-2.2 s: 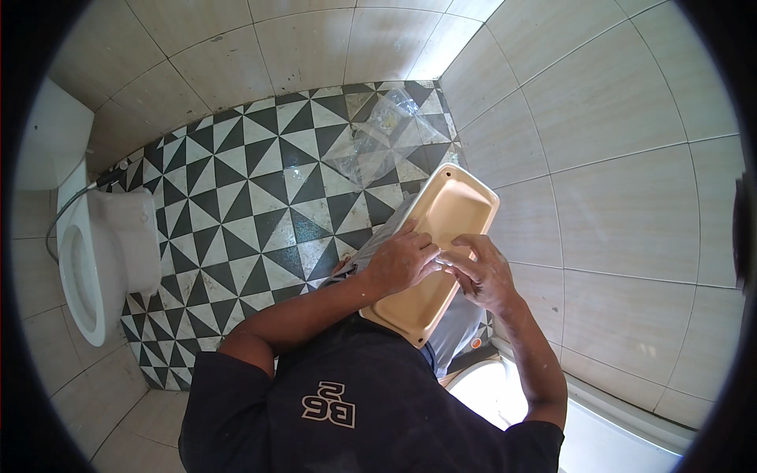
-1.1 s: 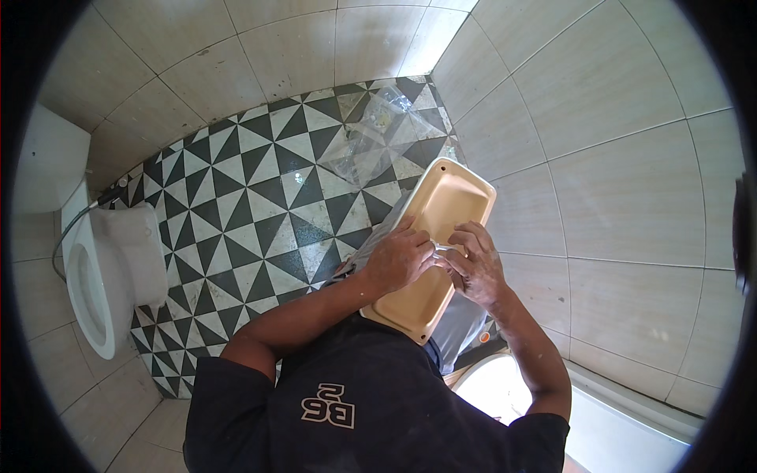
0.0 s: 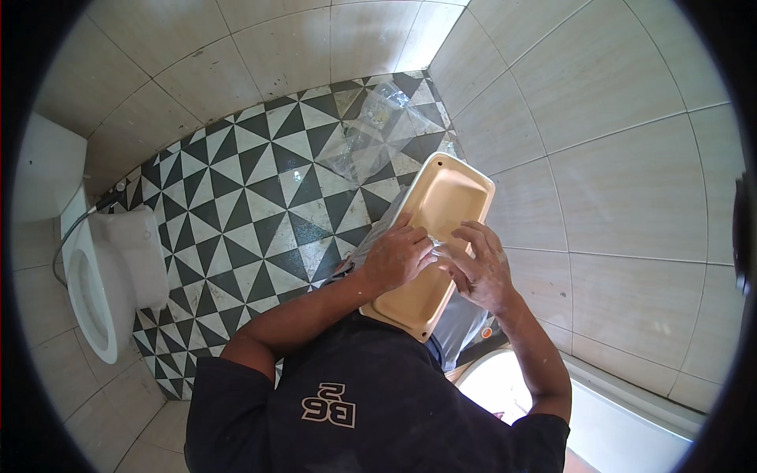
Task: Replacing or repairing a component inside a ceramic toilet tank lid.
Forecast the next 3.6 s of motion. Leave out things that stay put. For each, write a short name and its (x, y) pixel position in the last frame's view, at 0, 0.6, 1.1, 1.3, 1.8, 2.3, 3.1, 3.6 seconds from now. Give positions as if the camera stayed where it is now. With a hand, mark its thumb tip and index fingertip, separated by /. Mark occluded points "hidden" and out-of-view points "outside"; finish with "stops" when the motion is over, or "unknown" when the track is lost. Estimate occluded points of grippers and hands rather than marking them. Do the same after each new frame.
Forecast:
left hand: (434, 258)/(429, 249) (437, 259)/(430, 249) (433, 256)/(430, 249) (432, 256)/(429, 249) (434, 257)/(429, 245) (425, 248)/(424, 236) stops
right hand: (447, 263)/(450, 249) (440, 260)/(445, 249) (452, 265)/(446, 251) (453, 264)/(445, 250) (451, 263)/(441, 250) (446, 260)/(458, 245) (429, 244)/(440, 242) (433, 251)/(440, 250)

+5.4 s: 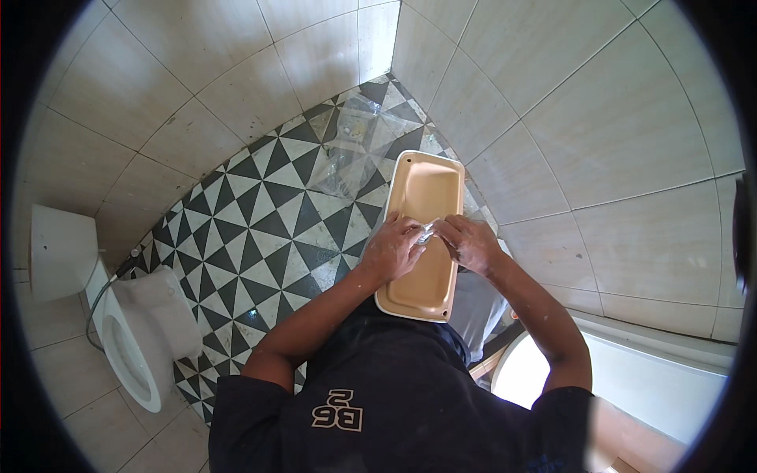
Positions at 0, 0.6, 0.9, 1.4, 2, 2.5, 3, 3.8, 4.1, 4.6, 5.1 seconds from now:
left hand: (421, 249)/(425, 231) (416, 250)/(423, 235) (417, 251)/(423, 233) (417, 256)/(426, 233) (415, 261)/(423, 230) (417, 265)/(422, 230) (415, 268)/(419, 231) (416, 271)/(418, 230) (415, 265)/(416, 226) (418, 271)/(415, 227) (419, 274)/(416, 228)
right hand: (442, 239)/(439, 228) (424, 257)/(433, 237) (423, 254)/(428, 241) (423, 254)/(428, 243) (423, 253)/(430, 236) (424, 252)/(428, 238) (422, 251)/(429, 234) stops

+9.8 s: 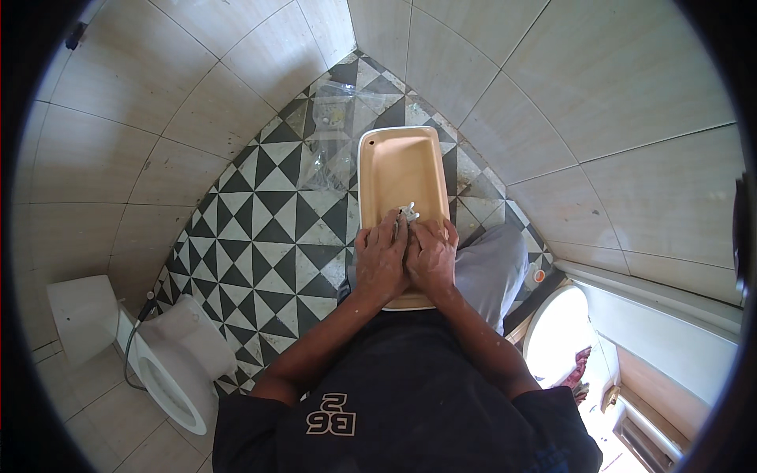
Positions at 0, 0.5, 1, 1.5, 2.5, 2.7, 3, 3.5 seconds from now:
right hand: (415, 237)/(412, 226) (414, 229)/(417, 222) (410, 223)/(417, 220) (407, 222)/(419, 219) (414, 229)/(421, 228) stops

